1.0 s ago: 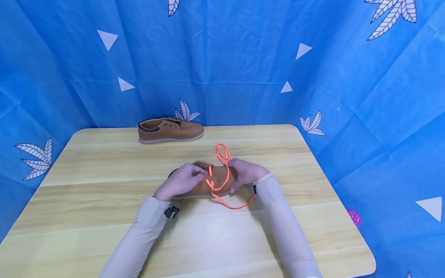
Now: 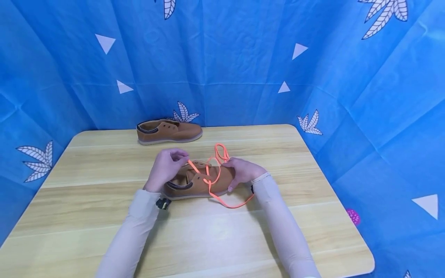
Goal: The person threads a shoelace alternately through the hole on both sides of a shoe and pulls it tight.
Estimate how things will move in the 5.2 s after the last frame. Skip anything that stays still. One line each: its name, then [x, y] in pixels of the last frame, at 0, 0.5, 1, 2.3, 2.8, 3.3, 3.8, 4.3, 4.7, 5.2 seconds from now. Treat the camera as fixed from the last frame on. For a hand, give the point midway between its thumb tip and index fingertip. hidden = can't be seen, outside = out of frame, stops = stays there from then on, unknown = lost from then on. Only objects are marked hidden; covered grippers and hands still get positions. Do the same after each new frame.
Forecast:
orange shoelace: [209, 181] [209, 175] [208, 173] [208, 175] [211, 184] [214, 181] [218, 172] [219, 166] [217, 158] [214, 153]
left hand: [185, 156] [172, 145] [164, 136] [167, 167] [164, 154] [185, 153] [195, 159] [194, 159] [196, 162] [196, 164]
right hand: [220, 181] [221, 180] [221, 179] [224, 193] [220, 202] [222, 186] [220, 168] [215, 159] [216, 139] [203, 118]

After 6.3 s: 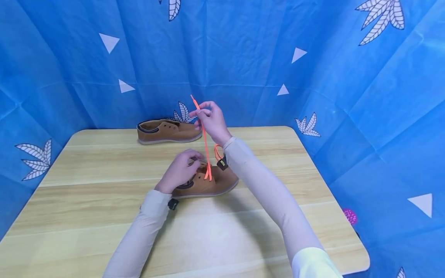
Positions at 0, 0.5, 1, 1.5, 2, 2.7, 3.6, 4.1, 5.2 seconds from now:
orange shoelace: [207, 148] [206, 149] [203, 151] [208, 152] [210, 166] [207, 173] stops
left hand: [200, 161] [201, 164] [200, 163] [200, 164] [199, 163] [198, 163] [196, 169] [200, 169] [186, 175]
right hand: [194, 108] [192, 110] [188, 111] [197, 124] [201, 147] [202, 156] [200, 160] [199, 158] [209, 179]

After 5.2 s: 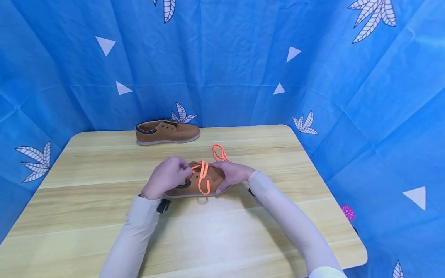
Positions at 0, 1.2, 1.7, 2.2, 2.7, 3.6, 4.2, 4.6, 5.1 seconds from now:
orange shoelace: [204, 173] [199, 172] [199, 172] [199, 174] [199, 173] [201, 173] [200, 172] [200, 170] [192, 181]
left hand: [185, 175] [181, 205] [177, 211] [177, 220] [178, 222] [178, 220] [181, 218] [180, 215] [187, 187]
right hand: [208, 179] [208, 179] [208, 179] [203, 169] [205, 166] [214, 173] [210, 169] [184, 204] [189, 183]

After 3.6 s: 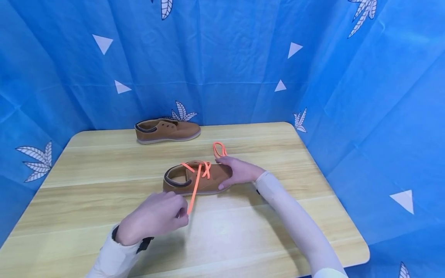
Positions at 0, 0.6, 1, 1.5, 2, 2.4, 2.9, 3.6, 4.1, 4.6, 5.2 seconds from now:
orange shoelace: [200, 172] [199, 172] [199, 170] [191, 181] [203, 167] [204, 171] [205, 173] [205, 175] stops
left hand: [177, 220] [180, 218] [179, 215] [186, 186] [192, 178] stops
right hand: [214, 172] [210, 168] [183, 203] [188, 182] [191, 159] [194, 165] [195, 171] [195, 173] [194, 174] [195, 171] [194, 176]

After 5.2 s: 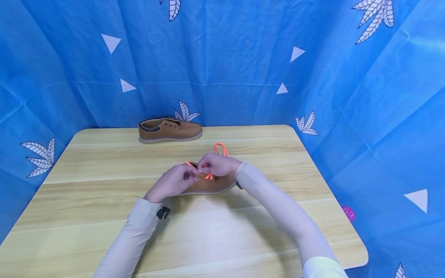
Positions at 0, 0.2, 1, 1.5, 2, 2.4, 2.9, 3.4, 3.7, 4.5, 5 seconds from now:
orange shoelace: [208, 177] [208, 176] [208, 174] [206, 167] [206, 168] [203, 172] stops
left hand: [195, 180] [195, 179] [194, 184] [193, 186] [188, 198] [181, 218] [173, 231] [174, 230] [183, 217] [189, 207] [182, 213]
right hand: [197, 175] [198, 174] [198, 171] [222, 172] [222, 176] [222, 176] [222, 176] [222, 175] [221, 176] [222, 176] [208, 161]

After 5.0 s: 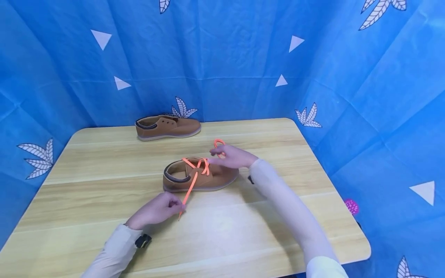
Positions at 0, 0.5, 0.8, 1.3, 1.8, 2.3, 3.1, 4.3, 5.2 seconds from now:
left hand: [180, 211] [173, 208] [170, 200] [181, 158] [192, 160] [191, 158] [189, 159] [189, 153] [164, 136]
right hand: [205, 158] [182, 161] [175, 152] [185, 133] [195, 159] [194, 166] [190, 164] [212, 176] [212, 176]

